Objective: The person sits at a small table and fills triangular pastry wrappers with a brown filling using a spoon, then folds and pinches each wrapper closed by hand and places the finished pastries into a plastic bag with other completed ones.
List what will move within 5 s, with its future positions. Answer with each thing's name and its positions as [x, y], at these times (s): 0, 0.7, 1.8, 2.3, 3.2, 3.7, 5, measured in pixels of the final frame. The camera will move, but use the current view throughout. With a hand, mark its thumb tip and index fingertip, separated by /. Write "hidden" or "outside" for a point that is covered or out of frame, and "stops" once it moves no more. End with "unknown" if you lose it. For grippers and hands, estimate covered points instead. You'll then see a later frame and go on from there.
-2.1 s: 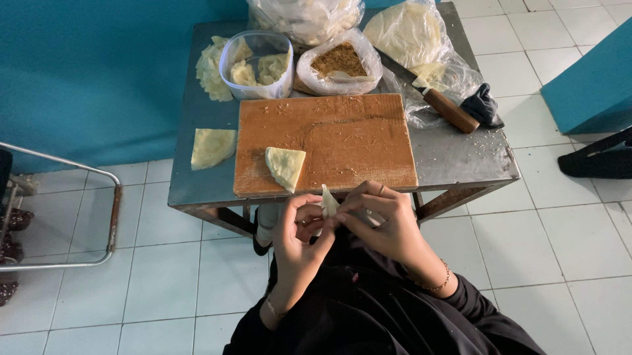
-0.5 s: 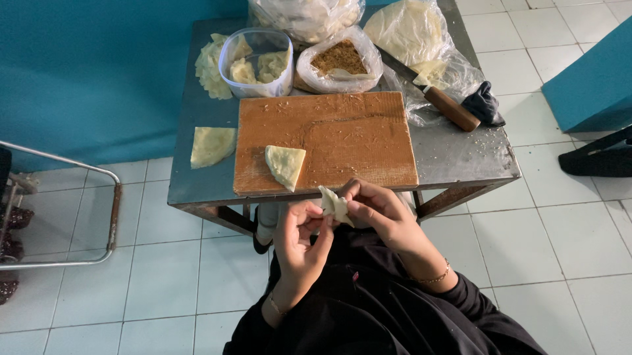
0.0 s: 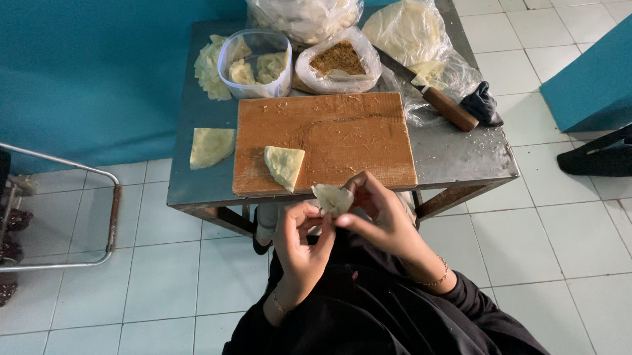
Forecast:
thin triangular pastry wrapper: [333, 199] [339, 206] [319, 147] [319, 147] [317, 146] [292, 149] [311, 154]
thin triangular pastry wrapper: hidden hidden hidden hidden hidden [345, 138] [335, 131]
left hand: [331, 219]/[316, 209] [331, 212]/[313, 191] [306, 147]/[294, 138] [322, 147]/[316, 141] [308, 148]/[305, 146] [275, 146]/[271, 146] [300, 160]/[307, 156]
right hand: [342, 221]/[350, 200] [352, 214]/[354, 192] [334, 141]/[344, 140] [329, 146]/[334, 128] [333, 142]/[332, 133] [354, 134]/[354, 127] [313, 160]/[321, 150]

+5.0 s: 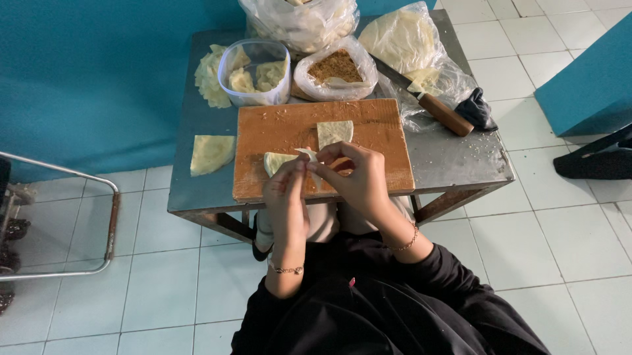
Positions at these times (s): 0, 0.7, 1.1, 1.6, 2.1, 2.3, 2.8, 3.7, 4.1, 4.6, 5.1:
thin triangular pastry wrapper: [310, 160] [310, 162] [298, 155] [277, 170] [286, 174] [293, 174] [312, 174] [291, 135] [294, 134] [302, 135] [308, 126]
thin triangular pastry wrapper: [335, 133] [335, 133] [335, 133] [335, 133] [335, 133] [335, 133] [335, 133] [335, 133] [333, 140] [333, 131] [362, 123]
torn pastry wrapper: hidden hidden [324, 142] [343, 138] [383, 115] [407, 61] [424, 74] stops
left hand: [299, 165]/[306, 162] [309, 170]/[306, 163] [283, 163]/[284, 159] [251, 169]/[254, 156] [269, 170]/[274, 160] [278, 165]/[281, 162] [299, 159]/[303, 157] [267, 138]/[280, 124] [283, 132]/[269, 129] [299, 115]/[298, 114] [302, 110]/[297, 106]
right hand: [312, 165]/[320, 156] [320, 170]/[320, 164] [337, 143]/[334, 143] [366, 124]/[358, 125] [386, 101]/[385, 100] [420, 55]/[418, 45] [343, 153]/[330, 132] [329, 134]/[319, 126] [337, 128]/[342, 119] [338, 114]/[340, 108] [375, 114]/[382, 110]

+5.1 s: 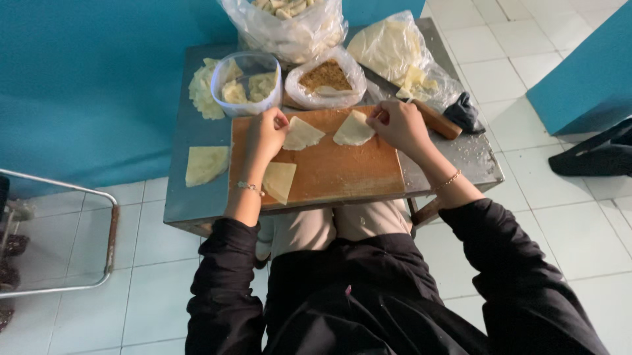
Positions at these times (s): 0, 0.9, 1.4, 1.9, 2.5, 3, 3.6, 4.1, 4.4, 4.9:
stack of triangular pastry wrappers: [279, 180] [269, 179] [274, 167] [283, 171] [302, 178] [303, 183] [297, 185] [283, 183] [286, 181] [296, 177]
thin triangular pastry wrapper: hidden hidden hidden hidden hidden hidden [319, 167] [383, 127] [358, 169] [366, 166]
left hand: [295, 118]/[290, 115] [255, 180]/[248, 188] [288, 172]/[278, 176] [296, 182]/[280, 167] [300, 191]/[281, 174] [297, 187]/[289, 183] [288, 187]/[282, 187] [277, 186]/[266, 181] [279, 185]/[270, 182] [295, 189]/[297, 186]
right hand: [368, 120]/[374, 116] [276, 196]/[283, 174] [293, 175]/[293, 166] [305, 184]/[307, 170] [319, 168]/[320, 163] [322, 168]/[323, 163] [318, 172]/[318, 169] [379, 142]/[387, 141] [356, 185]/[357, 171] [307, 196]/[308, 180]

